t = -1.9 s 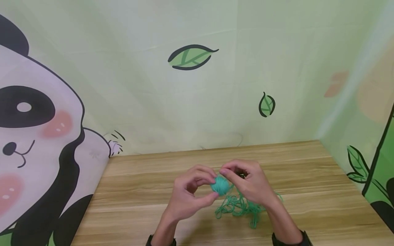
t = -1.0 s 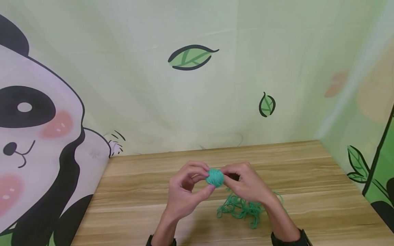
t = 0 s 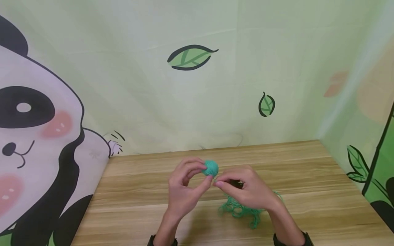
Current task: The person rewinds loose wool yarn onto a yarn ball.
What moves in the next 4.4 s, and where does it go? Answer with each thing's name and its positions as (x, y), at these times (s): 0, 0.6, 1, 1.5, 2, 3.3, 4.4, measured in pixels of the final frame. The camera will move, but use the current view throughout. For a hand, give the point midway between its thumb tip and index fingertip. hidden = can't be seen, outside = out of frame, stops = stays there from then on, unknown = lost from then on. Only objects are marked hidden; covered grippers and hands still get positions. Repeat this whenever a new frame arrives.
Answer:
teal yarn ball: (211, 169) (215, 174) (221, 184) (219, 185) (218, 185) (210, 170) (220, 184)
left hand: (206, 169) (211, 175) (213, 182) (211, 183) (210, 183) (206, 168) (212, 181)
right hand: (213, 182) (220, 175) (223, 168) (217, 168) (216, 165) (214, 181) (218, 169)

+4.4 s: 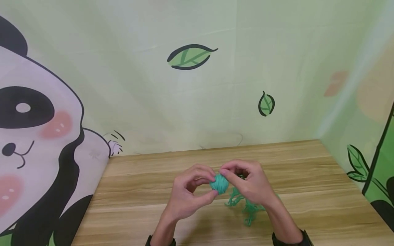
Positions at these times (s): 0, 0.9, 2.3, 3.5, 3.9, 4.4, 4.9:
teal yarn ball: (219, 184) (214, 177) (212, 172) (218, 187) (215, 181) (210, 172) (209, 169)
left hand: (212, 181) (207, 177) (208, 171) (210, 184) (207, 180) (204, 171) (205, 168)
right hand: (217, 169) (213, 172) (217, 182) (216, 168) (214, 170) (214, 181) (214, 181)

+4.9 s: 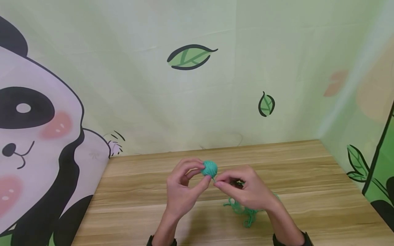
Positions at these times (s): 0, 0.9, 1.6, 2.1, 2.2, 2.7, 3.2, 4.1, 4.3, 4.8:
teal yarn ball: (209, 169) (220, 183) (221, 188) (215, 180) (212, 176) (209, 171) (210, 170) (209, 167) (205, 164) (209, 165)
left hand: (205, 168) (214, 181) (212, 185) (207, 179) (205, 175) (204, 170) (206, 165) (203, 164) (201, 162) (204, 165)
right hand: (214, 181) (221, 170) (215, 171) (212, 174) (212, 176) (214, 181) (212, 179) (217, 170) (214, 173) (212, 183)

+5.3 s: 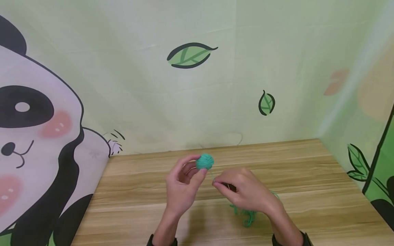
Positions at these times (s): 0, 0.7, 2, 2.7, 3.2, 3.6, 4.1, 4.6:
teal yarn ball: (205, 163) (216, 170) (212, 169) (207, 163) (212, 166) (215, 170) (222, 178) (222, 181)
loose teal yarn: (248, 213) (248, 209) (249, 206) (249, 211) (248, 211) (247, 207) (249, 204) (249, 204)
left hand: (201, 160) (213, 169) (207, 167) (203, 161) (208, 164) (212, 168) (216, 176) (215, 177)
right hand: (214, 184) (217, 173) (214, 168) (212, 182) (213, 179) (218, 173) (223, 164) (219, 163)

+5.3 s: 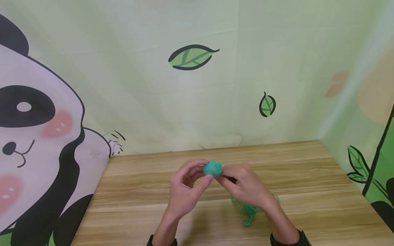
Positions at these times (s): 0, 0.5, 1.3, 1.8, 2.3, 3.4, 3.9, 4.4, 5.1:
teal yarn ball: (213, 169) (210, 165) (213, 168) (220, 176) (225, 184) (216, 175) (212, 169) stops
left hand: (207, 166) (205, 163) (210, 166) (215, 173) (218, 180) (209, 173) (207, 167) stops
right hand: (216, 177) (211, 179) (215, 174) (224, 168) (221, 166) (215, 171) (214, 179) (212, 179) (216, 182)

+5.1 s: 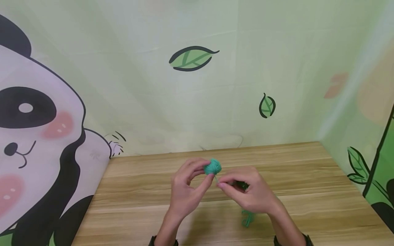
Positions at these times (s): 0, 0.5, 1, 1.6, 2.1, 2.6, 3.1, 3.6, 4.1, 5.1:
teal yarn ball: (213, 167) (219, 176) (224, 183) (223, 184) (217, 178) (208, 165) (212, 167) (213, 169) (214, 171) (225, 192)
loose teal yarn: (249, 215) (251, 210) (252, 208) (252, 208) (252, 208) (251, 210) (250, 213) (250, 213) (252, 210) (253, 209)
left hand: (209, 166) (215, 173) (218, 180) (216, 180) (210, 175) (203, 163) (207, 165) (209, 166) (211, 169) (219, 187)
right hand: (217, 182) (220, 172) (222, 170) (220, 167) (216, 169) (213, 179) (215, 183) (217, 181) (224, 175) (222, 164)

